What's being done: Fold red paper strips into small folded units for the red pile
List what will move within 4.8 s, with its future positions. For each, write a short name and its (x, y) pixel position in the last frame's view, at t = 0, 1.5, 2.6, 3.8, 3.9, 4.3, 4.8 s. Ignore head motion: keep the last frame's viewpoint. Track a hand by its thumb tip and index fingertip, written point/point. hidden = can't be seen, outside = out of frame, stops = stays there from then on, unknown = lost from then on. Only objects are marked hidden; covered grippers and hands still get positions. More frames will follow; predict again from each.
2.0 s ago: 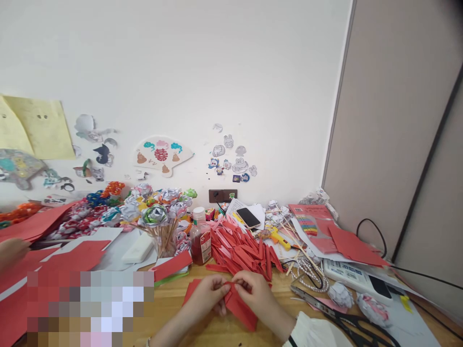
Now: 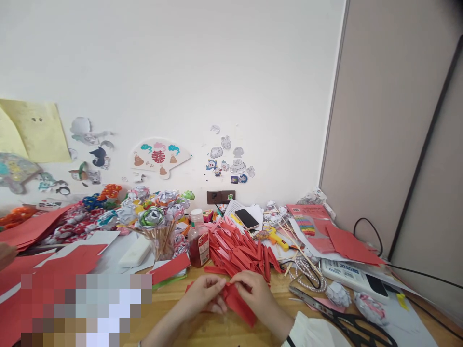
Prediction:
folded red paper strip: (238, 304) (240, 313) (230, 307) (227, 293) stops
left hand: (230, 280)/(226, 292) (233, 285)/(229, 294) (234, 293)/(236, 301) (229, 288)/(233, 290) stops
right hand: (238, 285)/(229, 285) (235, 287)/(234, 294) (236, 280)/(231, 277) (236, 278)/(236, 288) (235, 281)/(237, 289) (232, 286)/(239, 291) (234, 283)/(240, 293)

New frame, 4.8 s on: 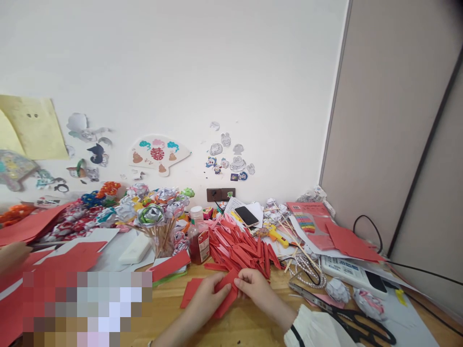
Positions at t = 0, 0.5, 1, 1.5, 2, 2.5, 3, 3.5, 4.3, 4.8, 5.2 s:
folded red paper strip: (227, 292) (226, 292) (227, 289) (234, 307) (239, 305) (238, 310) (236, 306) (232, 306) (232, 303) (227, 307) (236, 310)
left hand: (231, 285)/(234, 288) (232, 284)/(236, 285) (230, 281)/(232, 286) (235, 288)/(234, 294) (232, 276)/(230, 288) (232, 278)/(236, 291) (235, 286)/(236, 287) (230, 284)/(239, 284) (231, 286)/(241, 269) (235, 283)/(240, 285) (234, 285)/(231, 292)
right hand: (234, 279)/(239, 289) (232, 281)/(239, 295) (228, 287)/(234, 297) (233, 279)/(236, 290) (236, 283)/(237, 292) (238, 286)/(237, 291) (238, 282)/(237, 290) (235, 281)/(238, 290) (235, 279)/(238, 287) (234, 285)/(236, 295) (235, 281)/(236, 291)

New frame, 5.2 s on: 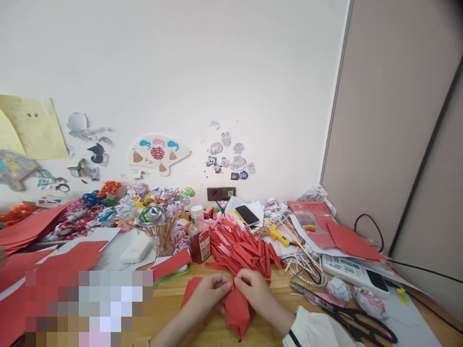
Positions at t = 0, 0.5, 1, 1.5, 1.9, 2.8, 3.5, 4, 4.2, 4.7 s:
folded red paper strip: (237, 308) (241, 311) (239, 310) (242, 308) (242, 309) (240, 307) (243, 303) (230, 274) (231, 277) (232, 273)
left hand: (235, 283)/(232, 291) (235, 277)/(232, 291) (236, 283)/(229, 292) (235, 277)/(231, 291) (237, 283)/(230, 293) (235, 280)/(228, 292) (239, 290)/(230, 289) (223, 265)/(217, 270) (227, 272)/(221, 269) (225, 267)/(226, 266)
right hand: (236, 280)/(237, 289) (235, 284)/(237, 295) (235, 281)/(236, 292) (234, 278)/(237, 291) (234, 280)/(237, 293) (231, 287)/(233, 296) (234, 284)/(235, 291) (240, 269)/(237, 275) (239, 272)/(238, 273) (241, 268)/(239, 268)

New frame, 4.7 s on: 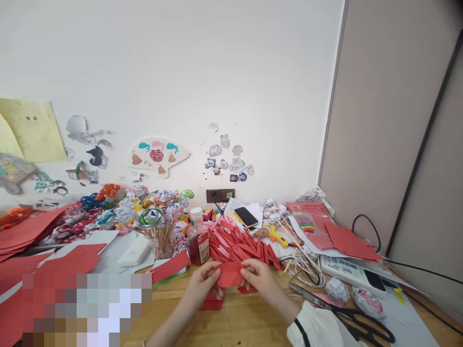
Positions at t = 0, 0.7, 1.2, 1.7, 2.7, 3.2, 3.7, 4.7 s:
folded red paper strip: (231, 275) (231, 280) (231, 286) (230, 292) (232, 292) (233, 293) (232, 294) (230, 299)
left hand: (225, 269)/(225, 267) (225, 269)/(228, 271) (231, 277)/(229, 279) (234, 283)/(231, 289) (233, 284)/(228, 291) (234, 287)/(237, 288) (234, 284)/(236, 291) (234, 283)/(230, 300)
right hand: (240, 270)/(238, 270) (241, 271)/(238, 272) (237, 277)/(235, 277) (233, 284)/(231, 286) (238, 279)/(236, 286) (237, 280)/(233, 282) (238, 278)/(235, 283) (233, 286)/(234, 288)

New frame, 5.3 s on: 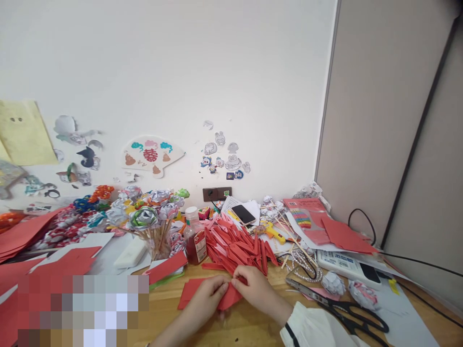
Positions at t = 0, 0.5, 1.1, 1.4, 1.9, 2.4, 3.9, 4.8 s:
folded red paper strip: (229, 297) (230, 294) (230, 298) (230, 296) (235, 307) (227, 273) (229, 281) (231, 285)
left hand: (232, 281)/(232, 297) (229, 281)/(227, 297) (232, 286)/(225, 298) (233, 287)/(225, 299) (234, 282)/(230, 287) (223, 269)/(215, 272) (227, 274)/(224, 276) (229, 281)/(224, 285)
right hand: (235, 280)/(233, 284) (236, 277)/(235, 285) (235, 280)/(235, 285) (237, 267)/(230, 272) (232, 283)/(232, 290) (235, 274)/(235, 277) (241, 275)/(229, 275) (237, 277)/(236, 285)

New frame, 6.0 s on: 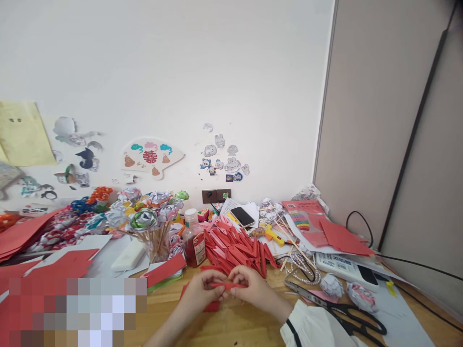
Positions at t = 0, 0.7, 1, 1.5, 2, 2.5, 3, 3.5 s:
folded red paper strip: (228, 286) (227, 281) (227, 277) (256, 254) (256, 255) hidden hidden hidden
flat red paper strip: (211, 306) (211, 306) (211, 306) (211, 306) (211, 306) (211, 278) (216, 298) (223, 300)
left hand: (229, 289)/(226, 282) (224, 279)/(220, 280) (220, 274)/(219, 272) (208, 267)/(210, 264) unknown
right hand: (230, 291)/(229, 282) (233, 282)/(237, 290) (237, 274)/(242, 286) (252, 253)/(252, 263) (256, 258)/(251, 256) (235, 279)/(229, 275) (225, 289)/(226, 293) (226, 287)/(231, 276)

